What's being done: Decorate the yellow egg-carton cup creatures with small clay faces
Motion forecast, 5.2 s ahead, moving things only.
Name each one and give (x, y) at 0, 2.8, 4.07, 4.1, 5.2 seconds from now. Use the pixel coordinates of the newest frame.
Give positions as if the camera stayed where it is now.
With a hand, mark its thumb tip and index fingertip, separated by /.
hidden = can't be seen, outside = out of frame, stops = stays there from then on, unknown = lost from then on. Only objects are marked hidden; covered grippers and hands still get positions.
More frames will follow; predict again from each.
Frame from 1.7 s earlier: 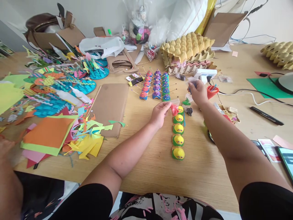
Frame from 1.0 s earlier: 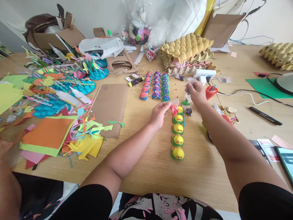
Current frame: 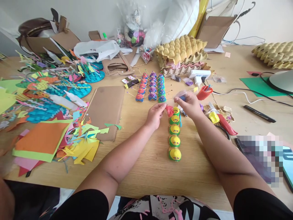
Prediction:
bag of red clay: (170, 111) (172, 82) stops
bag of blue clay: (182, 97) (180, 85) stops
small bag of violet clay: (188, 81) (188, 81) (187, 74) (187, 75) (175, 108)
left hand: (167, 103)/(166, 105) (165, 101)/(164, 105) (166, 103)/(165, 105) (166, 103)/(165, 105) (174, 109)/(173, 111)
right hand: (173, 98)/(175, 100) (189, 74)/(187, 77) (189, 77)/(187, 74) (188, 77)/(187, 75) (173, 110)/(176, 110)

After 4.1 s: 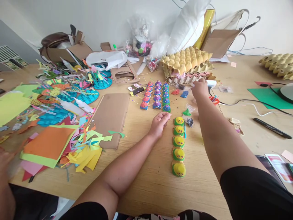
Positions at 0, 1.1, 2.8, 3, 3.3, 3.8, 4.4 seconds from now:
small bag of violet clay: (192, 86) (179, 121) (182, 91) stops
small bag of yellow clay: hidden (203, 103) hidden hidden (195, 93) (189, 103) (190, 101)
left hand: (170, 114)/(170, 115) (179, 121)/(177, 123) (174, 117)/(174, 117) stops
right hand: (193, 87)/(192, 85) (177, 123)/(181, 122) (196, 101)/(195, 100) unknown

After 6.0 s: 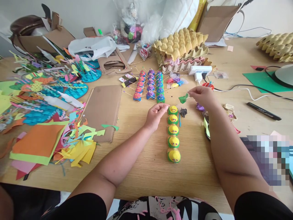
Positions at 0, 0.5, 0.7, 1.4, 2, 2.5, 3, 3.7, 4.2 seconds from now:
bag of green clay: (184, 98) (185, 96) (184, 98) (178, 92) stops
bag of black clay: (184, 112) (184, 112) (184, 112) (184, 112) (188, 108) (188, 118) stops
large bag of purple clay: (201, 107) (201, 107) (201, 107) (201, 107) (201, 107) (201, 107) (201, 107) (199, 91) (197, 88)
left hand: (169, 105)/(168, 107) (167, 105)/(168, 107) (158, 98)/(166, 102) (166, 104)/(162, 100) (164, 102)/(161, 100) stops
right hand: (189, 93)/(189, 94) (189, 92)/(190, 93) (189, 93)/(189, 93) (187, 107)/(184, 104) (188, 112)/(185, 106) (208, 105)/(209, 103) (198, 104)/(203, 106) (202, 85)/(197, 87) (191, 86)/(193, 87)

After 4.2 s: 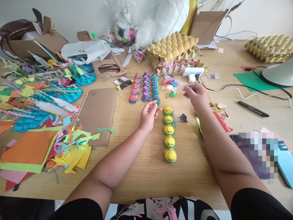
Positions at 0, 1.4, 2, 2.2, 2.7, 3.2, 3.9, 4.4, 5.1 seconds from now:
large bag of purple clay: (189, 89) (177, 92) stops
large bag of yellow clay: (207, 115) (207, 115) (200, 105) (196, 103) (173, 112) (169, 111) (170, 112) (188, 107) (177, 86)
left hand: (159, 102)/(156, 102) (159, 103)/(156, 103) (159, 103)/(156, 103) (159, 103)/(156, 103) (165, 109)/(165, 107) (164, 108)/(163, 109) (164, 109)/(164, 109) (160, 106)/(160, 107) (161, 106)/(158, 109)
right hand: (184, 87)/(186, 88) (203, 108)/(206, 109) (199, 98)/(198, 101) (195, 95)/(195, 98) (169, 106)/(167, 107) (166, 107)/(168, 109) (167, 108)/(169, 109) (187, 101)/(190, 103) (195, 86)/(191, 87)

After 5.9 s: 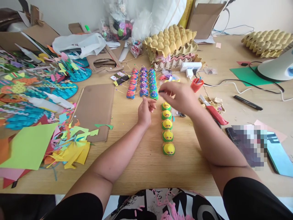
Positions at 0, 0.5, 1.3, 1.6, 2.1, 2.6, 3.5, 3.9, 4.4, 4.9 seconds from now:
bag of black clay: (181, 114) (177, 110) (175, 111) (173, 109) (170, 110) (172, 111) (171, 108) stops
left hand: (143, 94)/(154, 103) (154, 97)/(156, 102) (160, 100)/(160, 102) (165, 105)/(165, 105) (171, 112)/(171, 108) (169, 111)/(169, 110) (168, 110)/(168, 108) (167, 110)/(168, 109) stops
right hand: (160, 93)/(160, 94) (178, 97)/(177, 106) (171, 106)/(176, 107) (171, 107)/(174, 106) (171, 109)/(172, 113) (169, 114)/(168, 108) (170, 111)/(170, 108) (170, 111)/(169, 107) stops

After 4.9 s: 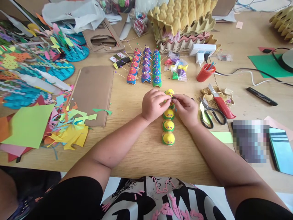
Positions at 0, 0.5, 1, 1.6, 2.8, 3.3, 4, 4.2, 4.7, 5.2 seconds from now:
bag of black clay: (174, 98) (173, 97) (175, 96) (176, 96) hidden (182, 96) (178, 96) stops
left hand: (170, 98)/(170, 99) (169, 96)/(169, 97) (167, 93)/(168, 93) (158, 82)/(161, 90) (218, 92)/(216, 95) (172, 85)/(170, 88) (175, 94)/(175, 93) stops
right hand: (172, 100)/(170, 96) (174, 99)/(172, 96) (177, 97)/(175, 94) (177, 96)/(175, 94) (176, 95)/(177, 98) (186, 91)/(181, 93) (175, 97)/(176, 95) (175, 98)/(175, 95) (178, 96)/(178, 94) (177, 96)/(176, 95)

